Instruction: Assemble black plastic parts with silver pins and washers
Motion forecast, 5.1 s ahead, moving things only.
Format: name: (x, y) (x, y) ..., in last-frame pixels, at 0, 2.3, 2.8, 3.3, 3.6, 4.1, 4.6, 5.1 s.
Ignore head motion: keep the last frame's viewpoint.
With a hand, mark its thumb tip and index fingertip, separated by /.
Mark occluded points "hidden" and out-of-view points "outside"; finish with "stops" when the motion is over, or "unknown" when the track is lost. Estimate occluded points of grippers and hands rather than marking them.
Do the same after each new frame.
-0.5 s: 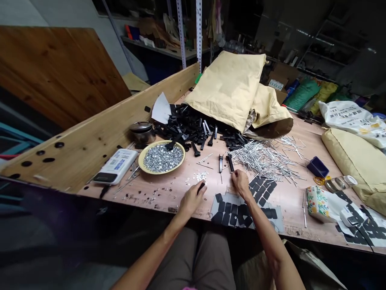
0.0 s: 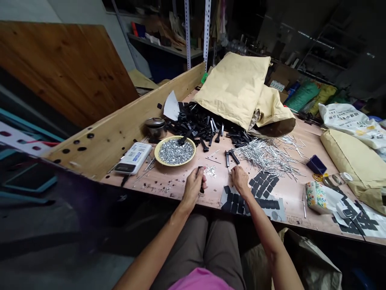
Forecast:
black plastic part: (201, 180) (182, 161) (176, 170) (170, 181) (184, 199) (229, 201) (239, 198) (237, 194)
silver pin: hidden hidden hidden hidden (227, 201) (250, 208) (254, 200) hidden
left hand: (205, 166)/(206, 168) (180, 156)/(178, 151) unknown

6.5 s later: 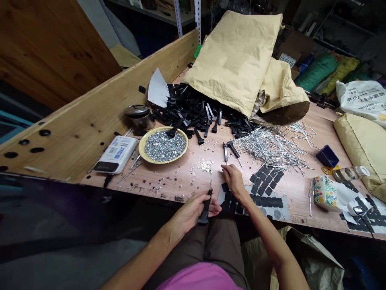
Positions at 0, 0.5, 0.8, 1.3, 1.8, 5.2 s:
black plastic part: (206, 208) (198, 208) (197, 213) hidden hidden hidden
silver pin: (210, 185) (211, 181) (215, 180) (223, 182) (224, 191) (203, 185)
left hand: (214, 197)/(215, 195) (212, 184)/(214, 181) (215, 184)/(217, 180) (223, 188)/(224, 182) (222, 199)/(226, 191) (200, 192)/(202, 186)
right hand: (223, 170)/(218, 167) (216, 165)/(213, 166) (220, 172)/(223, 171) (227, 181)/(228, 179) (226, 191)/(222, 190) (198, 243)/(197, 242)

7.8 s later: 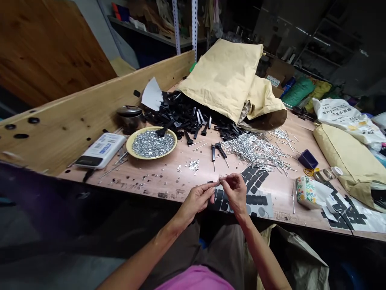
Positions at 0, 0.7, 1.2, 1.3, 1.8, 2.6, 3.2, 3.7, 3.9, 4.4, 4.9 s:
black plastic part with silver pin: (221, 151) (221, 151) (221, 151) (221, 151) (221, 151) (221, 151) (222, 152) (225, 158) (227, 161) (232, 170) (216, 179)
silver pin: (219, 182) (227, 188) (228, 194) (229, 194) (231, 197) (235, 185) hidden hidden hidden hidden hidden
left hand: (218, 188)/(221, 183) (226, 194)/(228, 189) (225, 197)/(229, 197) (225, 198)/(230, 197) (227, 202)/(233, 198) (239, 192)/(238, 190) (228, 165)/(234, 167) (229, 163)/(230, 165) (238, 164)/(240, 166) (244, 168)/(246, 167) (233, 180)/(229, 177)
right hand: (221, 181)/(226, 179) (228, 189)/(226, 187) (231, 193)/(229, 194) (232, 193)/(230, 194) (237, 197)/(231, 198) (242, 191)/(236, 197) (264, 180)/(260, 183) (253, 184)/(251, 187) (253, 183)/(250, 188) (247, 189)/(247, 194) (292, 234)/(290, 233)

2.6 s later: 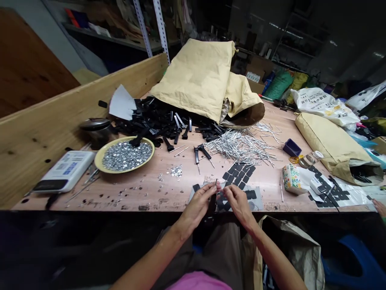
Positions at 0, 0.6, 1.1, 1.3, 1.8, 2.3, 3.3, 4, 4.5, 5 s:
black plastic part with silver pin: (205, 152) (206, 151) (209, 157) (211, 159) (216, 167) (201, 180) hidden hidden hidden hidden
left hand: (220, 189)/(221, 187) (212, 164)/(219, 165) (214, 161)/(215, 164) (221, 161)/(224, 163) (225, 164)/(227, 163) (214, 178)/(211, 176) (162, 179)/(167, 176) (173, 178)/(180, 174) (192, 186)/(199, 180) (197, 193)/(203, 184)
right hand: (225, 187)/(221, 194) (250, 173)/(247, 176) (240, 178)/(240, 182) (240, 178)/(239, 183) (235, 185)/(236, 189) (279, 220)/(278, 219) (184, 163)/(182, 167) (179, 167)/(183, 164) (198, 179)/(201, 177) (203, 187)/(199, 185)

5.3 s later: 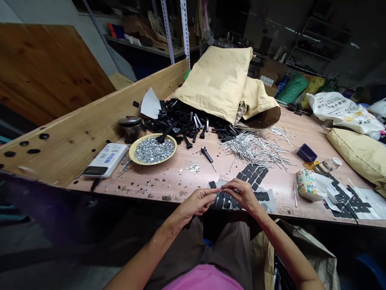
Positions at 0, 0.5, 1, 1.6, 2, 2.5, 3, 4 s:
black plastic part with silver pin: (207, 155) (207, 155) (207, 155) (207, 155) (207, 155) (206, 155) (210, 159) (170, 181)
left hand: (221, 195)/(224, 192) (221, 195)/(226, 194) (224, 194)/(227, 194) (233, 185)/(233, 184) (220, 176)/(218, 170) (209, 168)/(214, 169) (219, 164)/(222, 166) (180, 174)/(182, 170)
right hand: (223, 189)/(220, 189) (226, 191)/(224, 194) (230, 183)/(228, 196) (243, 186)/(240, 188) (260, 174)/(258, 178) (254, 179)/(252, 184) (256, 178)/(255, 183) (220, 182)/(217, 184)

